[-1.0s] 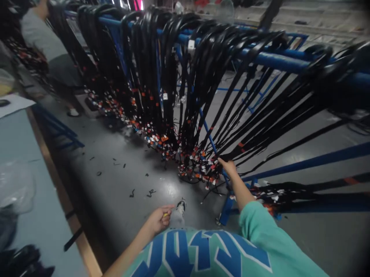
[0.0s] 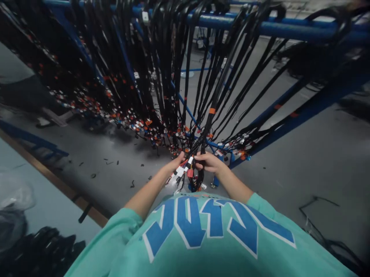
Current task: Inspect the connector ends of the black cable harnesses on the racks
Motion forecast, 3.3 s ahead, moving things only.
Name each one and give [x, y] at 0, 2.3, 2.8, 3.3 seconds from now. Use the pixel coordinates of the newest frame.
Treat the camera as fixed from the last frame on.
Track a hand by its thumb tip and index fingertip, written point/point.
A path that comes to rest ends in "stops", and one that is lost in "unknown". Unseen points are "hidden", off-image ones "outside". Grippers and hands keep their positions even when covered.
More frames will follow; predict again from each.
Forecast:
black cable harness with white connectors: [209, 122] [229, 124] [217, 123] [215, 123]
right hand: [194, 158]/[197, 161] [208, 168]/[202, 156] [214, 162]/[212, 152] [216, 161]/[211, 151]

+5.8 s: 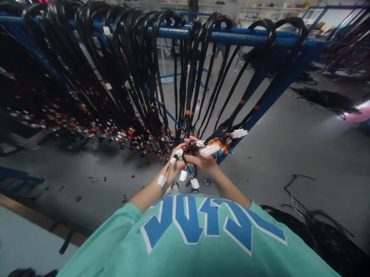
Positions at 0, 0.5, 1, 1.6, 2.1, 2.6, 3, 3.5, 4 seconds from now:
black cable harness with white connectors: [188, 123] [190, 121] [188, 121] [181, 120] [180, 120] [190, 122] [198, 120] [190, 112] [190, 112]
right hand: [187, 155]/[184, 138] [184, 152]/[180, 141] [184, 133]/[181, 131] [183, 127]/[181, 127] [183, 132]/[181, 130] [205, 147]/[204, 146] [220, 147]/[220, 145] [200, 145]/[196, 144] [181, 138]/[180, 137]

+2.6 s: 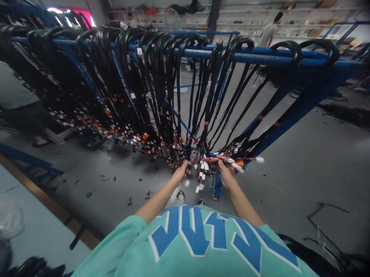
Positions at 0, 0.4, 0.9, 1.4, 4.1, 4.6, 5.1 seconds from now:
black cable harness with white connectors: [205, 132] [212, 130] [205, 122] [205, 122] hidden hidden hidden
black cable harness with blue and orange connectors: hidden hidden hidden [190, 141] [148, 155] [157, 140] [164, 143]
left hand: [188, 161]/[189, 172] [167, 177]/[168, 177] [154, 181]/[154, 181] [145, 184]/[145, 184] unknown
right hand: [219, 159]/[218, 158] [234, 160]/[234, 159] [212, 156]/[208, 154] [193, 146]/[193, 145] [146, 161]/[145, 153] [151, 142]/[155, 143] [165, 137]/[167, 141]

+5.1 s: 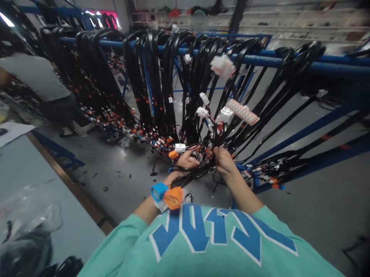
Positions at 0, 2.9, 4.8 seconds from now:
black cable harness with blue and orange connectors: [209, 152] [209, 160] [223, 159]
left hand: [205, 158]/[200, 148] [187, 149]/[191, 148] [205, 165]/[203, 158]
right hand: [214, 148]/[211, 150] [212, 173]/[211, 172] [226, 162]/[220, 165]

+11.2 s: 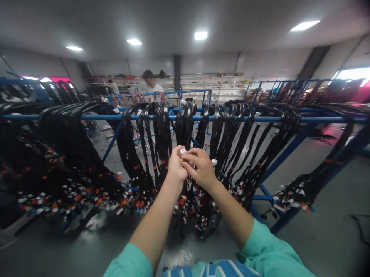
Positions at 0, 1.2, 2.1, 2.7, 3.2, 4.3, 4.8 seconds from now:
black cable with small white plug: [183, 151] [196, 153] [192, 147] [188, 150] [187, 151] [193, 153] [193, 152]
small yellow-handled pick tool: [182, 160] [195, 163] [204, 145] [192, 149] [191, 151] hidden hidden
left hand: [181, 145]/[183, 149] [197, 150]/[196, 151] [194, 142]/[192, 148] [185, 142]/[190, 153] [186, 144]/[188, 154] [192, 145]/[191, 156] [193, 145]/[190, 156]
right hand: [184, 161]/[180, 159] [197, 162]/[194, 163] [204, 147]/[204, 145] [192, 149]/[190, 150] [191, 152]/[189, 153] [196, 153]/[194, 157] [198, 153]/[196, 156]

